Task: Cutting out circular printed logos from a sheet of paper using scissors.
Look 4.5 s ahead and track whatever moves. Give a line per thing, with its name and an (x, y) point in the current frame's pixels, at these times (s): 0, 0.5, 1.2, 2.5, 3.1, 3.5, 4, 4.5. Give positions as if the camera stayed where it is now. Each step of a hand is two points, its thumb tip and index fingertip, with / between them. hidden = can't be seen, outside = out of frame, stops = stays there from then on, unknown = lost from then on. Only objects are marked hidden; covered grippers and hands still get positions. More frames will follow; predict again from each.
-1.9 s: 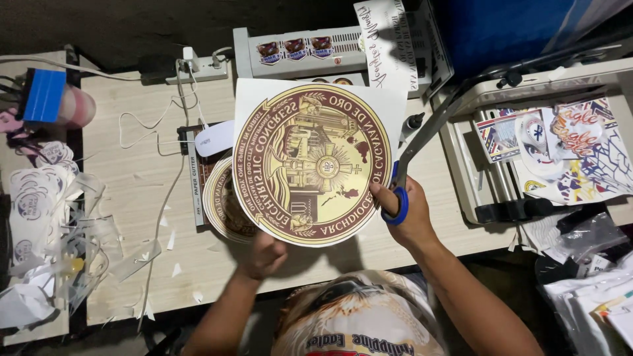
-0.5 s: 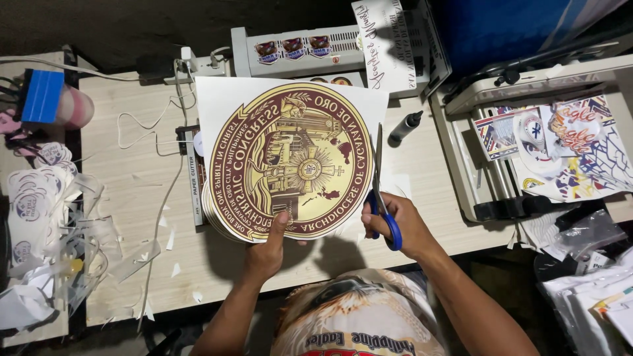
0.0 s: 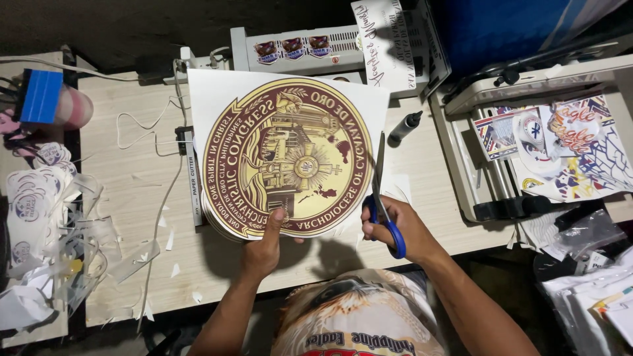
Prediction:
blue-handled scissors: (378, 199) (381, 196) (379, 200) (387, 196) (392, 191) (394, 191) (405, 193) (406, 189)
sheet with round printed logo: (288, 159) (293, 164) (289, 160) (286, 156) (294, 163) (294, 163) (298, 170) (301, 174)
left hand: (281, 211)/(292, 210) (282, 213)/(299, 212) (281, 211)/(295, 208) (272, 210)/(287, 205) (273, 212)/(283, 209) (272, 211)/(283, 208) (266, 210)/(275, 202) (267, 212)/(273, 204)
right hand: (363, 226)/(365, 220) (366, 220)/(370, 222) (363, 226)/(366, 223) (377, 221)/(385, 227) (380, 221)/(384, 219) (385, 216)/(390, 220) (394, 224)/(404, 226) (396, 215)/(407, 219)

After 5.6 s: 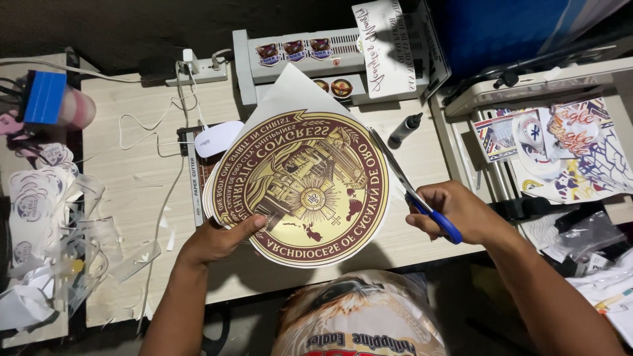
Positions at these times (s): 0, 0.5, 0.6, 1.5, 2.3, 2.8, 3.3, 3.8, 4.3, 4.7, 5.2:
blue-handled scissors: (412, 195) (422, 186) (415, 173) (394, 179) (377, 207) (367, 207) (367, 206) (370, 206) (378, 204) (380, 200) (389, 201)
sheet with round printed logo: (302, 188) (302, 198) (312, 207) (340, 200) (274, 164) (280, 163) (281, 163) (278, 163) (292, 165) stops
left hand: (262, 218)/(265, 194) (258, 222)/(265, 200) (263, 224)/(273, 205) (310, 228)/(334, 207) (279, 211)/(292, 210) (282, 215)/(297, 216) (284, 215)/(301, 220) (282, 215)/(295, 216) (279, 216)/(290, 211) (282, 216)/(292, 211) (273, 214)/(283, 208)
right hand: (407, 220)/(417, 222) (419, 223)/(412, 206) (406, 206)/(402, 195) (368, 200)/(369, 198) (361, 226)/(363, 222) (352, 228)/(354, 225) (354, 226)/(358, 230) (357, 225)/(363, 232) (364, 226)/(369, 227) (365, 221)/(370, 224) (379, 224)/(388, 229)

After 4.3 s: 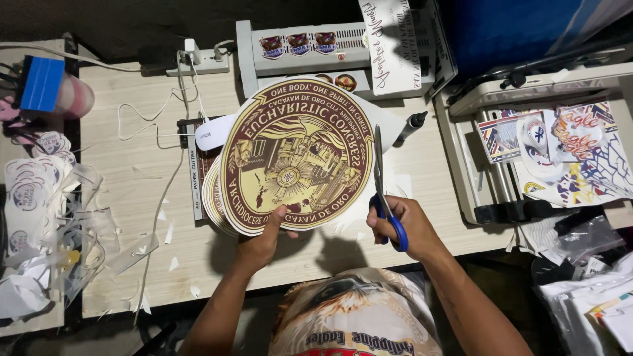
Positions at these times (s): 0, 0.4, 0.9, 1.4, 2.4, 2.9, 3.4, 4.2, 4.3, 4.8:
blue-handled scissors: (382, 198) (384, 194) (393, 196) (398, 195) (408, 194) (409, 194) (413, 196) (396, 195) (389, 195) (371, 185)
sheet with round printed logo: (296, 156) (299, 155) (294, 155) (294, 160) (301, 168) (305, 173) (303, 173) (215, 159) (205, 159) (224, 168)
left hand: (282, 208)/(293, 203) (285, 208)/(295, 204) (276, 205)/(286, 200) (274, 210)/(283, 202) (271, 213)/(280, 204) (274, 215)/(281, 206) (273, 215)/(280, 208) (223, 205)/(212, 186) (217, 205)/(204, 187) (233, 206)/(229, 197)
right hand: (367, 220)/(372, 222) (368, 215)/(373, 218) (382, 218)/(390, 224) (384, 222)/(391, 222) (398, 218)/(409, 222) (398, 217)/(408, 221) (402, 218)/(415, 224) (401, 220)/(408, 207) (393, 218)/(400, 208) (378, 208)/(384, 191)

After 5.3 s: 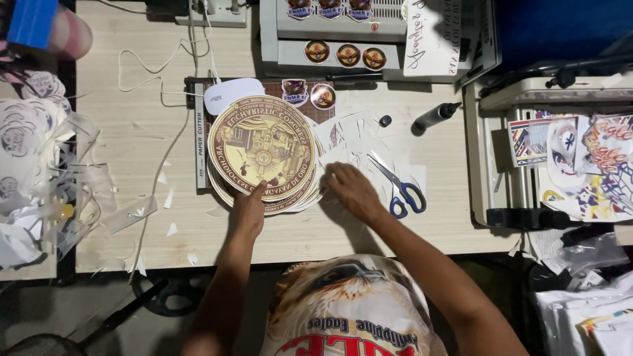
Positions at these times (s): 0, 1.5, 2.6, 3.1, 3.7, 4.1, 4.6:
sheet with round printed logo: (263, 148) (258, 160) (265, 168) (273, 192) (261, 182) (253, 174) (241, 164)
stack of round cut-out logos: (275, 168) (275, 168) (272, 166) (275, 190) (293, 158) (297, 149) (243, 163)
left hand: (264, 182)/(263, 182) (252, 192)/(254, 185) (241, 201)/(244, 196) (246, 224)/(248, 213) (255, 193)/(247, 173) (255, 184)/(250, 174) (219, 187)/(222, 191)
right hand: (336, 181)/(324, 172) (383, 154)/(384, 146) (318, 174)/(322, 145) (329, 184)/(345, 169) (328, 165)/(327, 141) (328, 154)/(328, 141) (337, 148)/(348, 128)

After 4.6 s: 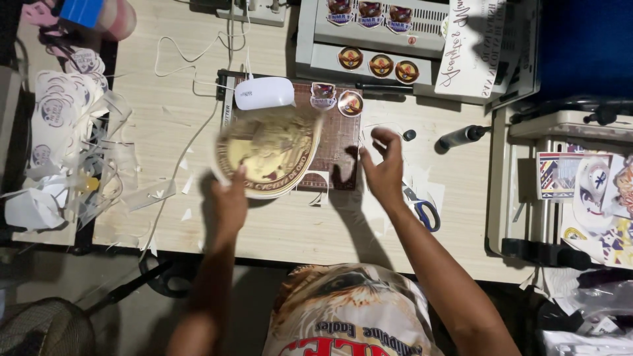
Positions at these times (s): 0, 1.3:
stack of round cut-out logos: (267, 153) (322, 157)
left hand: (244, 173)/(245, 177) (299, 176)/(293, 157)
right hand: (363, 150)/(377, 131) (347, 164)/(350, 140)

